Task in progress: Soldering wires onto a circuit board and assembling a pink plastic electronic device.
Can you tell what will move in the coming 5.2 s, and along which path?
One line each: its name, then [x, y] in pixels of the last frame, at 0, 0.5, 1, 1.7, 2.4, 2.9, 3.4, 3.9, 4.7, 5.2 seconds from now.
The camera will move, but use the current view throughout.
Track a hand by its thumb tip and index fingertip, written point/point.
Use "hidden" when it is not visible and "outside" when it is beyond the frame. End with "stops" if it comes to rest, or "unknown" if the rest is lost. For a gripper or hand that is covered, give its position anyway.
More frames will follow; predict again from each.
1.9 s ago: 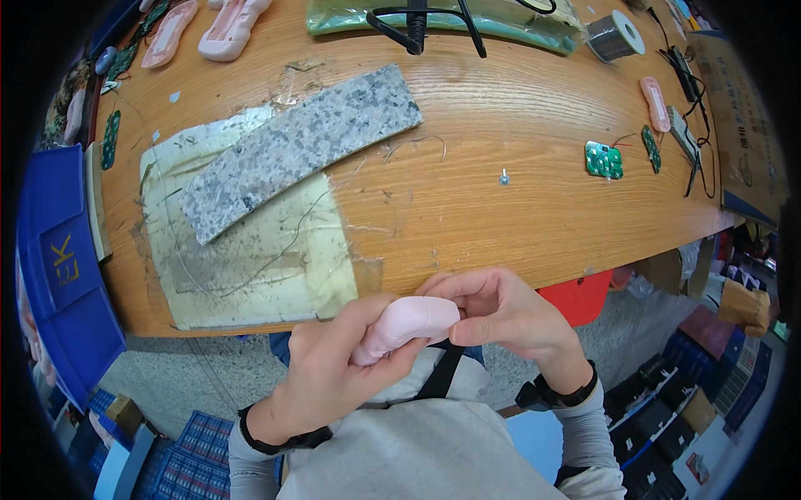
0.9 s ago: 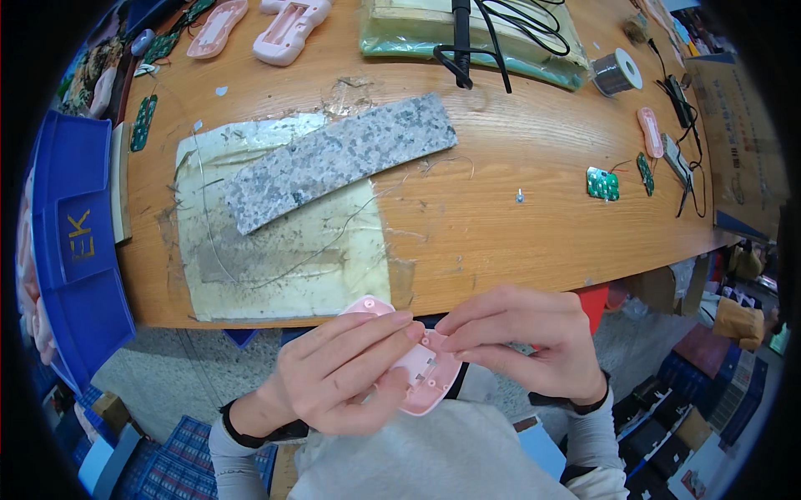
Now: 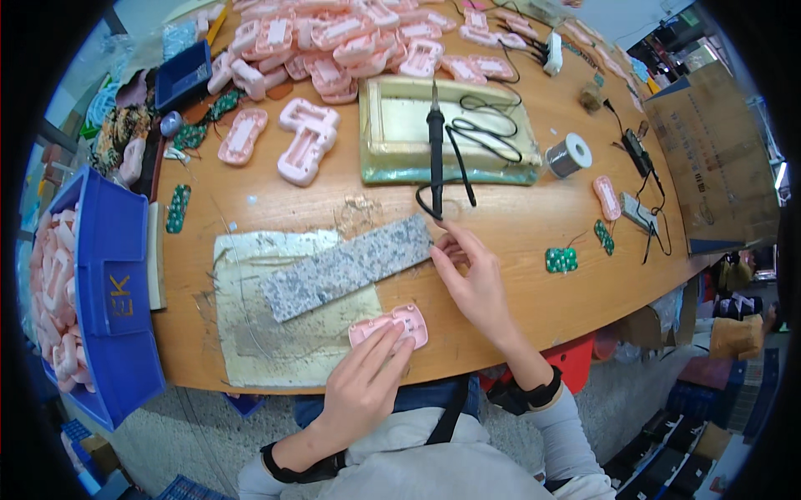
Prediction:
black soldering iron: [436, 135] [442, 136] [439, 162] [477, 247] [511, 242] [487, 249] [488, 262] [492, 253] [476, 259] [476, 265]
thin solder wire: [263, 347] [263, 347] [263, 347] [263, 347] [263, 347] [263, 347] [247, 334] [246, 324] stops
left hand: [394, 364]/[401, 340] [394, 216]/[405, 211] [456, 193]/[462, 197] [496, 290]/[501, 288] [359, 324]/[354, 309] [372, 352]/[365, 316] [371, 344]/[367, 326] [377, 324]/[367, 312] [389, 350]/[387, 334] [378, 331]/[372, 314]
right hand: [435, 254]/[435, 229] [434, 202]/[450, 180] [520, 226]/[485, 217] [548, 226]/[499, 192] [554, 229]/[526, 238] [528, 226]/[504, 242] [509, 243]/[517, 257] [514, 239]/[520, 246] [498, 258]/[509, 252] [503, 262]/[512, 258]

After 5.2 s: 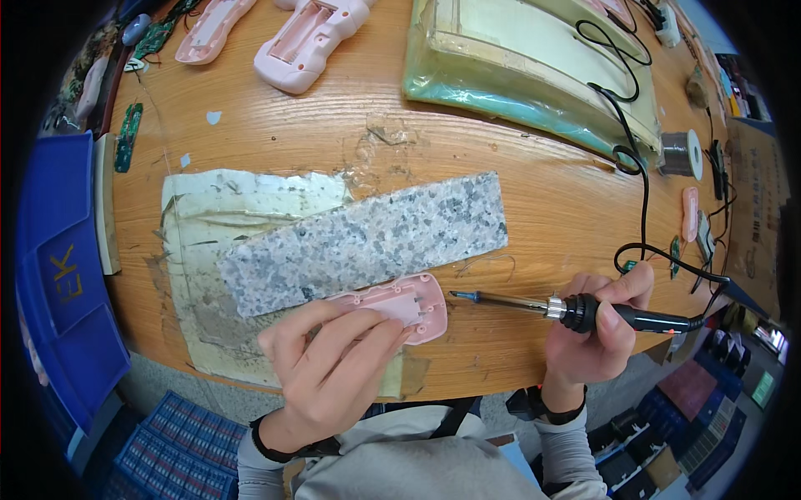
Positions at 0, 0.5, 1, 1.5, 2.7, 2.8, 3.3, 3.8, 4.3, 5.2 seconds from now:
black soldering iron: [576, 311] [553, 320] [546, 317] [544, 328] [548, 344] [545, 343] [542, 343] [568, 347] [576, 330] [584, 308]
thin solder wire: [203, 306] [199, 302] [199, 297] [195, 295] [193, 296] [192, 296] [192, 294] [194, 305] [189, 256] [231, 334]
left hand: [390, 343]/[386, 328] [393, 332]/[390, 325] [396, 327]/[392, 322] [397, 327]/[394, 322] [397, 337]/[395, 338] [398, 338]/[395, 338] [404, 340]/[402, 334] [391, 342]/[388, 334] [312, 163]/[300, 146] [129, 9]/[139, 5]
right hand: [607, 309]/[612, 294] [579, 313]/[590, 297] [570, 305]/[585, 292] [555, 322]/[584, 301] [565, 351]/[589, 324] [558, 349]/[587, 323] [559, 349]/[583, 323] [593, 348]/[610, 327] [591, 326]/[603, 318] [608, 299]/[610, 297]

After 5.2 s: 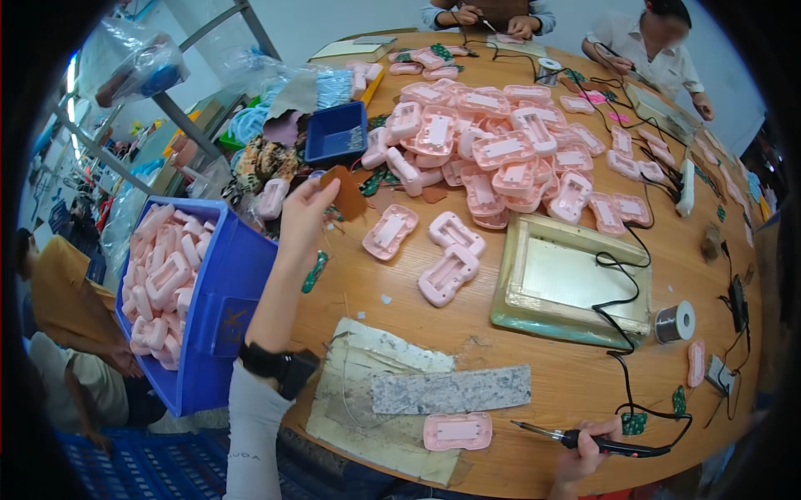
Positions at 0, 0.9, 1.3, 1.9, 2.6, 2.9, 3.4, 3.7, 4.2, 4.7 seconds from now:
black soldering iron: [574, 439] [567, 446] [564, 446] [567, 443] [550, 445] stops
green circuit board with red and black wires: [343, 192] [398, 388] [396, 387] [384, 408] [431, 438] stops
left hand: [337, 184]/[340, 181] [407, 379]/[410, 369] [419, 376]/[419, 370] [425, 446]/[425, 443] [455, 442]/[455, 437] [455, 442]/[454, 439] [456, 440]/[455, 436] [457, 440]/[456, 437] [454, 436]/[450, 437] [451, 441]/[448, 439]
right hand: [589, 432]/[595, 433] [578, 440]/[589, 438] [575, 441]/[587, 440] [579, 435]/[591, 435] [560, 441]/[575, 438] [551, 442]/[568, 438] [549, 442]/[566, 437] [547, 442]/[565, 437] [556, 440]/[573, 435] [556, 440]/[573, 435]

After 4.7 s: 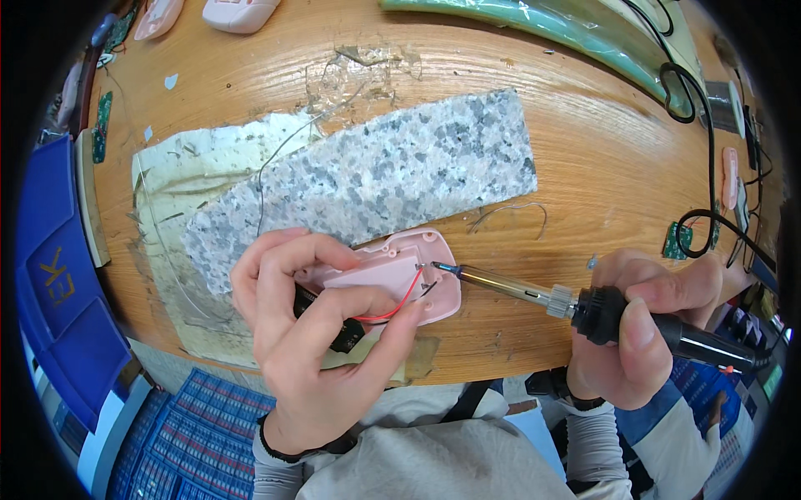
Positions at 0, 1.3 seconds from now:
black soldering iron: [598, 314] [582, 339]
right hand: [633, 313]/[655, 290] [604, 358]/[637, 322]

